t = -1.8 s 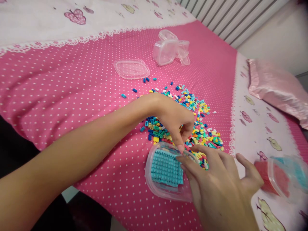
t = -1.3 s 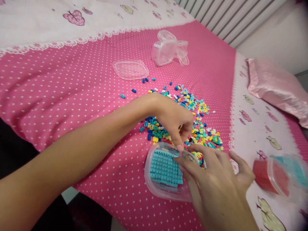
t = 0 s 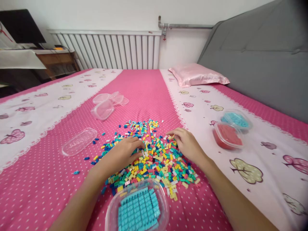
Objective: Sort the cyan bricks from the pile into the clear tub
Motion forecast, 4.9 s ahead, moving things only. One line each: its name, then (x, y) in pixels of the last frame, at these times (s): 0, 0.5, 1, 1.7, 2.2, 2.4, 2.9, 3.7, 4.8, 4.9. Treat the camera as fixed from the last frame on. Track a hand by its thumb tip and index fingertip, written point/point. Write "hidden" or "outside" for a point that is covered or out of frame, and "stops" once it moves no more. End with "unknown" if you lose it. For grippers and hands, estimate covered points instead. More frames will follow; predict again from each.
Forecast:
small cyan brick: hidden hidden (153, 159) (152, 173) (151, 179) (151, 179) (153, 197) (151, 196) (149, 195) (147, 196)
left hand: (144, 153)/(144, 151) (144, 153)/(143, 152) (153, 164)/(152, 158) (152, 177)/(153, 174) (152, 183)/(149, 181) (152, 184)/(148, 183) (149, 183)/(145, 182) (147, 188)/(136, 189) (147, 193)/(139, 190) (147, 190)/(140, 190)
right hand: (175, 136)/(165, 135) (167, 144)/(166, 146) (157, 157)/(159, 160) (156, 173)/(156, 175) (154, 179)/(154, 180) (151, 181)/(153, 180) (159, 194)/(157, 192) (152, 190)/(155, 191) (149, 189)/(155, 191) (147, 186)/(155, 191)

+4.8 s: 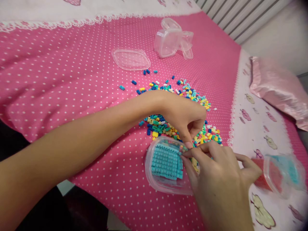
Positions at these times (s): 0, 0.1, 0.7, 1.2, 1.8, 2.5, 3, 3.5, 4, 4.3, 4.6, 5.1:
left hand: (188, 152)/(181, 144) (188, 150)/(182, 144) (187, 147)/(182, 143) (189, 150)/(180, 144) (186, 149)/(180, 143) (184, 146)/(180, 144) (185, 154)/(181, 143) (184, 146)/(180, 143) (189, 151)/(180, 143) (186, 147)/(180, 143) (185, 147)/(180, 142) (184, 144)/(180, 142)
right hand: (189, 150)/(186, 155) (194, 148)/(186, 154) (193, 154)/(189, 157) (196, 155)/(186, 158) (198, 159)/(187, 158) (192, 159)/(182, 153) (200, 161)/(189, 158) (198, 161)/(187, 162) (208, 179)/(194, 183) (201, 173)/(190, 183) (197, 174)/(192, 178) (186, 171)/(184, 171)

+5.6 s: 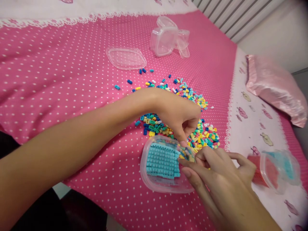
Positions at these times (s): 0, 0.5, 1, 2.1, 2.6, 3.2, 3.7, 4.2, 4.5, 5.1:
left hand: (182, 147)/(176, 142) (182, 147)/(176, 142) (181, 146)/(176, 142) (178, 141)/(176, 142) (181, 147)/(176, 142) (184, 145)/(177, 141) (192, 145)/(177, 140) (196, 153)/(176, 144) stops
right hand: (186, 166)/(180, 165) (184, 165)/(177, 161) (187, 165)/(181, 162) (191, 164)/(184, 161) (187, 163)/(181, 162) (206, 159)/(200, 158) (220, 140)/(216, 137) (222, 132)/(216, 129) (206, 134)/(204, 133) (207, 138)/(206, 138)

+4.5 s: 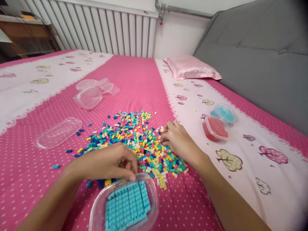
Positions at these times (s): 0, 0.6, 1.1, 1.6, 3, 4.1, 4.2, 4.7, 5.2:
left hand: (141, 183)/(135, 180) (140, 183)/(133, 181) (140, 182)/(133, 181) (131, 197)/(129, 191) (111, 198)/(118, 191) (111, 198)/(111, 193) (113, 195)/(110, 194) (113, 196)/(116, 191) (111, 194)/(115, 190)
right hand: (163, 143)/(161, 143) (166, 145)/(163, 147) (166, 144)/(161, 145) (163, 148)/(162, 147) (119, 213)/(117, 211) (119, 206)/(120, 208) (118, 211)/(119, 210) (120, 210)/(118, 211) (123, 209)/(121, 207)

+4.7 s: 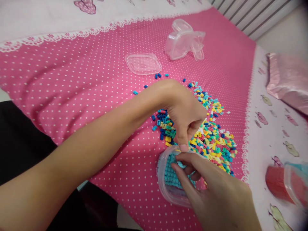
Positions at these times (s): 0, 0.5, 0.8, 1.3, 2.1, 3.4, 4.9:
left hand: (180, 148)/(180, 146) (176, 145)/(180, 144) (179, 147)/(181, 145) (180, 152)/(176, 141) (180, 145)/(180, 145) (183, 146)/(181, 145) (177, 142)/(178, 142)
right hand: (182, 164)/(178, 162) (185, 165)/(179, 161) (179, 162)/(176, 162) (182, 162)/(179, 165) (180, 161)/(172, 163) (189, 171)/(177, 166) (183, 161)/(176, 158)

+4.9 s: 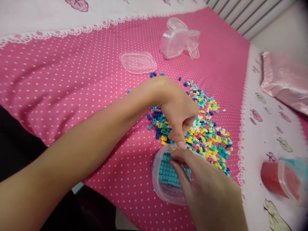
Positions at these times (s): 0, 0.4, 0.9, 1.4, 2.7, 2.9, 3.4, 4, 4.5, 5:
left hand: (172, 141)/(173, 141) (171, 136)/(173, 140) (173, 136)/(173, 142) (172, 135)/(171, 140) (184, 141)/(177, 142) (203, 128)/(193, 132) (210, 117)/(201, 115) (205, 117)/(197, 115) (201, 116)/(195, 115) (196, 93)/(194, 94)
right hand: (179, 160)/(172, 157) (179, 161)/(173, 158) (180, 161)/(174, 159) (173, 160)/(166, 163) (249, 161)/(249, 151) (239, 160)/(234, 147) (250, 148)/(240, 146) (243, 160)/(240, 147) (247, 139)/(238, 134) (239, 129)/(228, 120)

